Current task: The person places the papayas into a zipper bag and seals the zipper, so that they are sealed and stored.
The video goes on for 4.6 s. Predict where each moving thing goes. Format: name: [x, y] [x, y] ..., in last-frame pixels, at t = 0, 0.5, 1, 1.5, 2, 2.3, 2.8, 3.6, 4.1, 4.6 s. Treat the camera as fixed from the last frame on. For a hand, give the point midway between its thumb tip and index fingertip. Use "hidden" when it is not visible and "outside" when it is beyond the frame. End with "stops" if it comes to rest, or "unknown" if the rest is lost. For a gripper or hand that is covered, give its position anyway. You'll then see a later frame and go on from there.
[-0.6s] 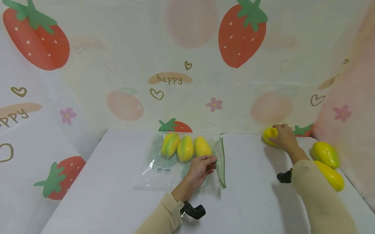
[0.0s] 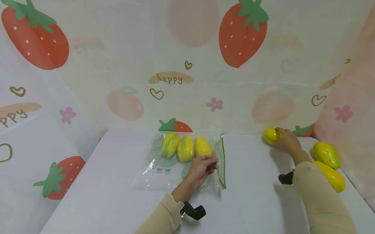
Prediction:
yellow-green papaya: [274, 136] [273, 137] [273, 136] [271, 137] [266, 143] [261, 146] [246, 150] [226, 156] [221, 154] [215, 149]
right hand: [267, 135] [267, 135] [266, 134] [265, 136] [259, 139] [255, 141] [242, 144] [221, 149] [219, 149] [217, 147]

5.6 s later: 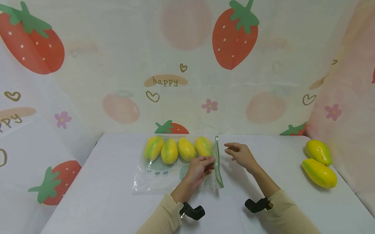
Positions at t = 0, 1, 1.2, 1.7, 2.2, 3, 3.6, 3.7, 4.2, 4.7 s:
yellow-green papaya: [320, 174] [320, 174] [320, 174] [319, 173] [318, 173] [317, 172] [317, 173] [317, 173] [314, 173] [287, 166]
right hand: [221, 145] [274, 146] [282, 149] [302, 157] [306, 164] [308, 168] [309, 169] [308, 169] [305, 167] [279, 161]

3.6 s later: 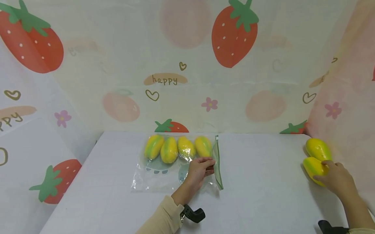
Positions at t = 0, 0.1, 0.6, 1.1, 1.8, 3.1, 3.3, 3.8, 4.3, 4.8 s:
yellow-green papaya: [317, 172] [317, 172] [313, 171] [287, 164] [259, 163] [228, 169] [223, 169] [216, 168] [213, 168] [210, 170]
right hand: [308, 167] [308, 168] [304, 165] [279, 159] [253, 158] [224, 163] [221, 163] [215, 161] [217, 162] [217, 164]

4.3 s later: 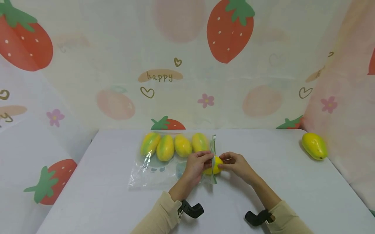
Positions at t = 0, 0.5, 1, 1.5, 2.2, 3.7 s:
yellow-green papaya: [210, 165] [207, 166] [198, 166] [186, 164] [182, 163] [182, 163]
right hand: [214, 158] [214, 161] [211, 162] [207, 165] [230, 151] [276, 130]

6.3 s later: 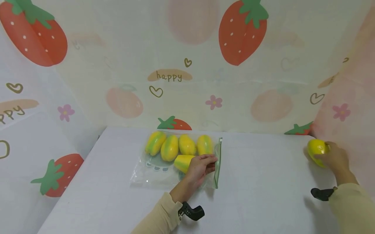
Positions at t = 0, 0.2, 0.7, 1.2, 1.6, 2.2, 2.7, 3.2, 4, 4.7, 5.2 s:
yellow-green papaya: [319, 153] [315, 152] [301, 145] [279, 150] [259, 157] [228, 166] [219, 169] [213, 168] [198, 170] stops
left hand: [213, 154] [213, 154] [213, 154] [213, 152] [214, 149] [215, 147] [217, 148] [217, 150] [218, 154] [220, 159] [221, 165]
right hand: [309, 147] [307, 147] [292, 140] [272, 146] [253, 152] [224, 160] [217, 161] [216, 161] [221, 156] [221, 143] [219, 142]

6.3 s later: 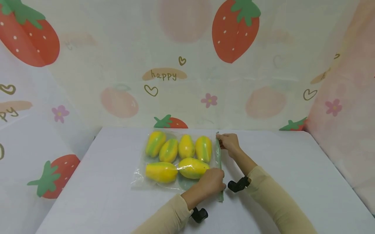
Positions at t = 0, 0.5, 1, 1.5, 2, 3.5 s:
left hand: [218, 179] [221, 176] [214, 141] [211, 124] [212, 127] [208, 126]
right hand: [213, 135] [214, 134] [214, 134] [213, 134] [214, 133] [215, 156]

